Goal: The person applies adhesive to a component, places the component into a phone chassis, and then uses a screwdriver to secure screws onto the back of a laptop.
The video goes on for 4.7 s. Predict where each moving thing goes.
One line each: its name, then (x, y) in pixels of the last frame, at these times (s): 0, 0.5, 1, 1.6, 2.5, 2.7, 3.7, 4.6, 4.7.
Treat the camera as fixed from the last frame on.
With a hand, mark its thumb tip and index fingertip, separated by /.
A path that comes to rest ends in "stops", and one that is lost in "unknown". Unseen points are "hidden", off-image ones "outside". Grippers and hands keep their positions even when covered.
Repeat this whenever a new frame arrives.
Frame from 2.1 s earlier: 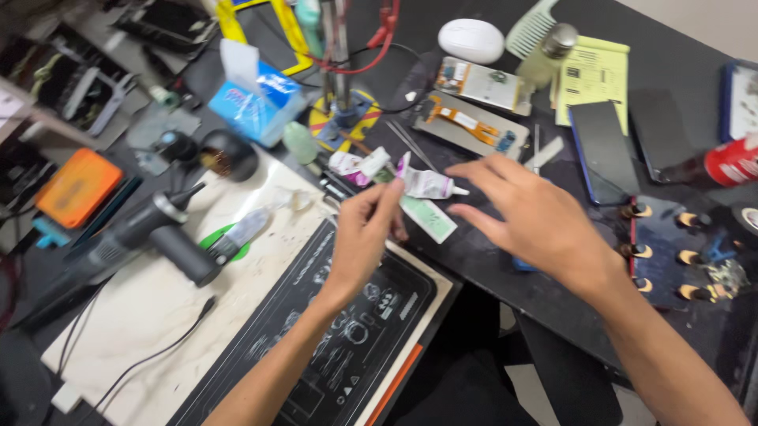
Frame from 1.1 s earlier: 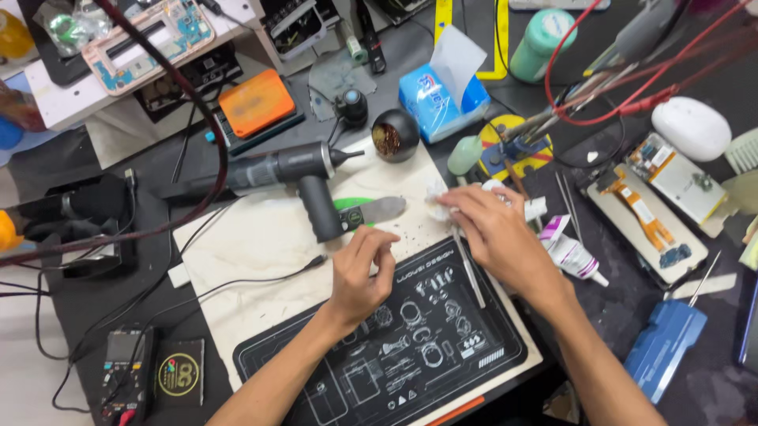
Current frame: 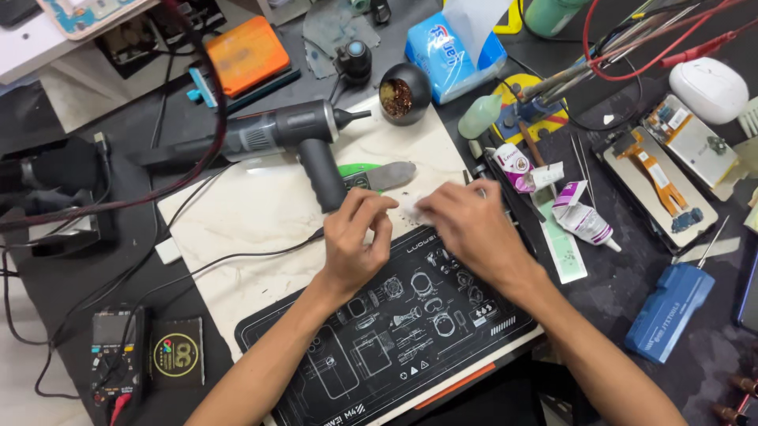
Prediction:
crumpled white tissue: (411, 208) (387, 207) (387, 216) (358, 227) (398, 204) (371, 240) (411, 188) (401, 183) (410, 182)
left hand: (383, 212)/(390, 204) (350, 199)/(361, 195) (228, 178)/(240, 174) (174, 168)/(192, 170) (187, 168)/(203, 170) (188, 166)/(206, 169) (191, 165)/(209, 171) (204, 165)/(220, 170) (204, 165)/(220, 170)
right hand: (431, 218)/(422, 208) (405, 221)/(400, 212) (410, 231)/(394, 222) (375, 238)/(359, 225) (412, 215)/(400, 203) (393, 251)/(375, 240) (382, 234)/(381, 228) (381, 228)/(379, 223) (388, 230)/(382, 228)

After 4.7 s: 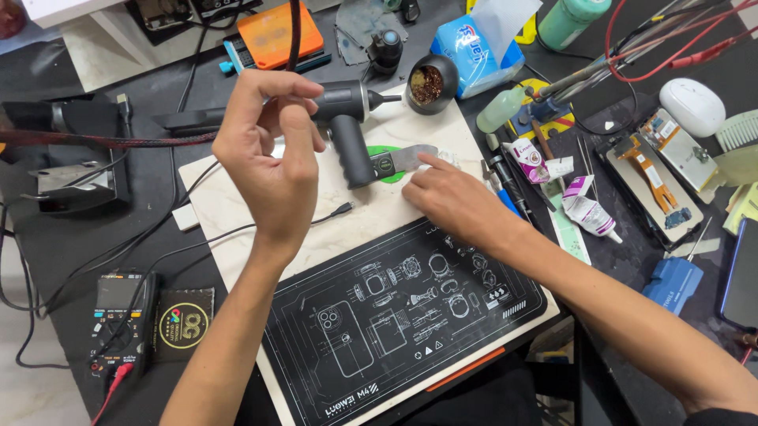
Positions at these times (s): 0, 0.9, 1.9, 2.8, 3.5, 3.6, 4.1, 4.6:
crumpled white tissue: (445, 157) (436, 174) (497, 167) (440, 170) stops
silver craft knife with dark blade: (494, 213) (494, 213) (494, 213) (505, 213) (468, 210) (468, 212) (479, 159) (448, 131)
gray and green flat pry tool: (402, 160) (402, 160) (416, 157) (380, 144) stops
left hand: (294, 98)/(309, 104) (300, 104)/(316, 108) (396, 181)/(411, 155) (420, 190)/(428, 163) (443, 233)/(451, 195) (445, 232)/(452, 197) (432, 190)/(422, 166) (370, 221)/(371, 201)
right hand: (424, 200)/(417, 198) (440, 184)/(433, 173) (489, 171)/(487, 168) (508, 231)/(509, 210) (478, 222)/(479, 202) (477, 223)/(479, 204) (509, 138)/(491, 137) (464, 85)/(454, 116)

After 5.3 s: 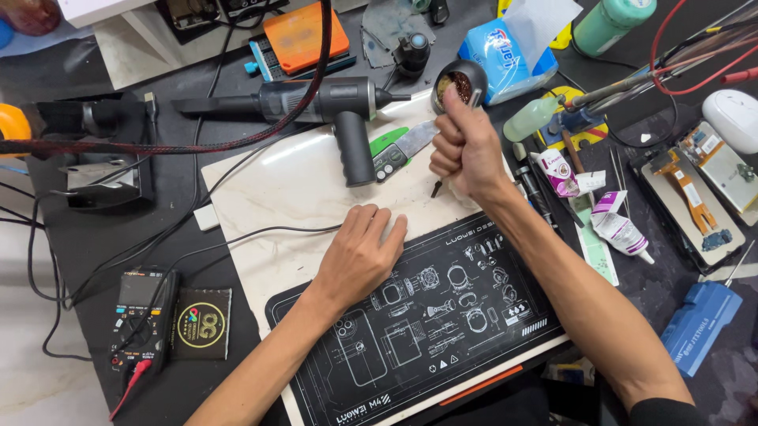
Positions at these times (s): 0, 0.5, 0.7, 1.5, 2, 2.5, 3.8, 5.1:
silver craft knife with dark blade: (457, 144) (449, 147) (463, 130) (447, 145) (456, 133) (451, 137) (412, 140) (414, 136)
left hand: (397, 239)/(399, 215) (422, 247)/(423, 202) (424, 249)/(423, 204) (422, 247)/(419, 205) (421, 248)/(418, 206) (420, 247)/(418, 208) (357, 226)/(366, 206) (371, 233)/(381, 214)
right hand: (456, 85)/(475, 135) (445, 85)/(465, 136) (459, 76)/(475, 129) (444, 88)/(462, 137) (449, 83)/(465, 135) (446, 80)/(461, 130) (401, 92)/(423, 144) (401, 97)/(421, 148)

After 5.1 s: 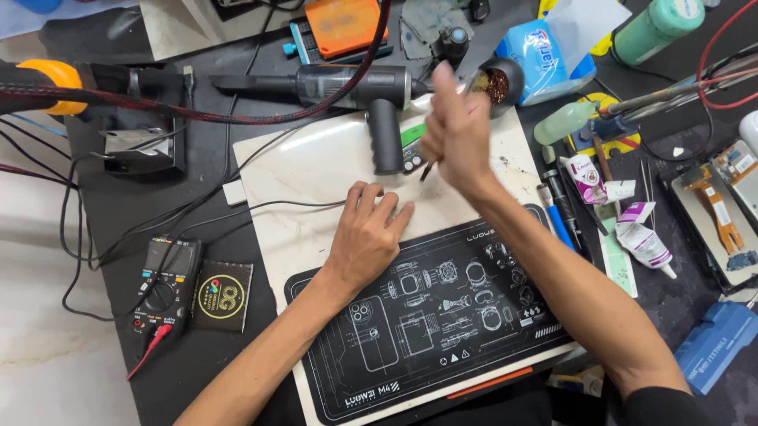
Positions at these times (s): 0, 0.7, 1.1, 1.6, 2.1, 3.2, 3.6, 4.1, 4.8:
silver craft knife with dark blade: (450, 128) (434, 149) (440, 140) (432, 152) (440, 141) (432, 152) (444, 129) stops
right hand: (442, 89)/(455, 141) (427, 86)/(438, 144) (436, 82)/(456, 136) (425, 93)/(450, 143) (427, 95)/(439, 145) (421, 95)/(444, 147) (433, 90)/(450, 147) (427, 95)/(447, 146) (432, 98)/(448, 150)

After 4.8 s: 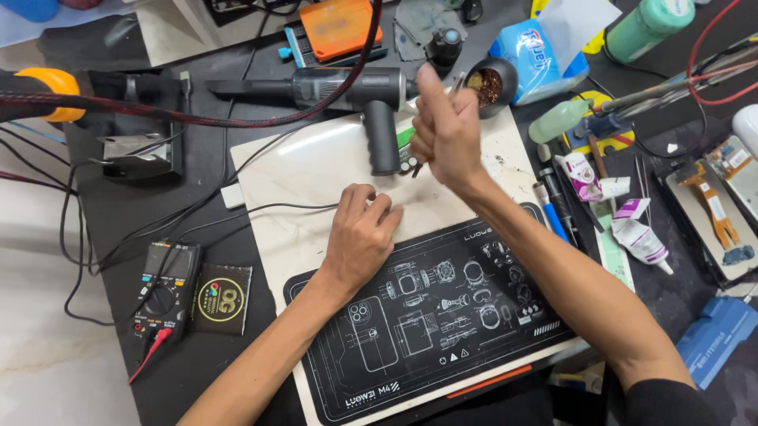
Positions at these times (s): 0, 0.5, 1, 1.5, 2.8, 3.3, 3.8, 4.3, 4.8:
silver craft knife with dark blade: (438, 127) (421, 157) (435, 156) (462, 138) (424, 160) (379, 163) (323, 204) (326, 208) (329, 213)
left hand: (389, 219)/(396, 208) (390, 216)/(396, 208) (389, 215)/(392, 211) (387, 214)/(391, 210) (319, 202)/(325, 164) (269, 171)/(261, 143) (226, 155)/(218, 130) stops
right hand: (426, 95)/(443, 147) (409, 104)/(435, 152) (423, 113)/(444, 157) (454, 99)/(467, 151) (424, 107)/(437, 157) (366, 119)/(387, 164) (291, 169)/(335, 203) (294, 174)/(340, 209) (295, 190)/(343, 225)

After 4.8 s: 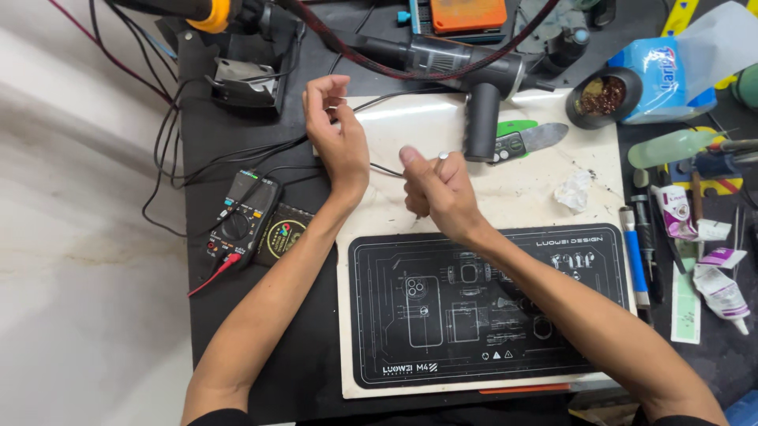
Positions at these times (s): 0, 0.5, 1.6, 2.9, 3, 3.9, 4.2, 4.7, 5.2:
crumpled white tissue: (573, 192) (573, 192) (573, 192) (573, 192) (573, 192) (440, 199) (403, 237) (516, 210) (602, 177)
silver craft knife with dark blade: (431, 185) (439, 172) (384, 180) (607, 186) (612, 207) (690, 270) (665, 269) (690, 297) (711, 316)
left hand: (339, 106)/(344, 83) (339, 107)/(343, 84) (330, 110)/(331, 88) (425, 146)/(446, 141) (468, 176)/(493, 170) (422, 230)/(445, 213) (399, 283)/(410, 243) (520, 268)/(524, 223) (603, 223)/(608, 187)
right hand: (407, 153)/(440, 201) (424, 137)/(451, 182) (354, 150)/(396, 190) (598, 180)/(580, 160) (601, 195)/(586, 175) (678, 264)/(673, 241) (657, 269)/(653, 245) (678, 293)/(675, 267) (705, 316)/(708, 290)

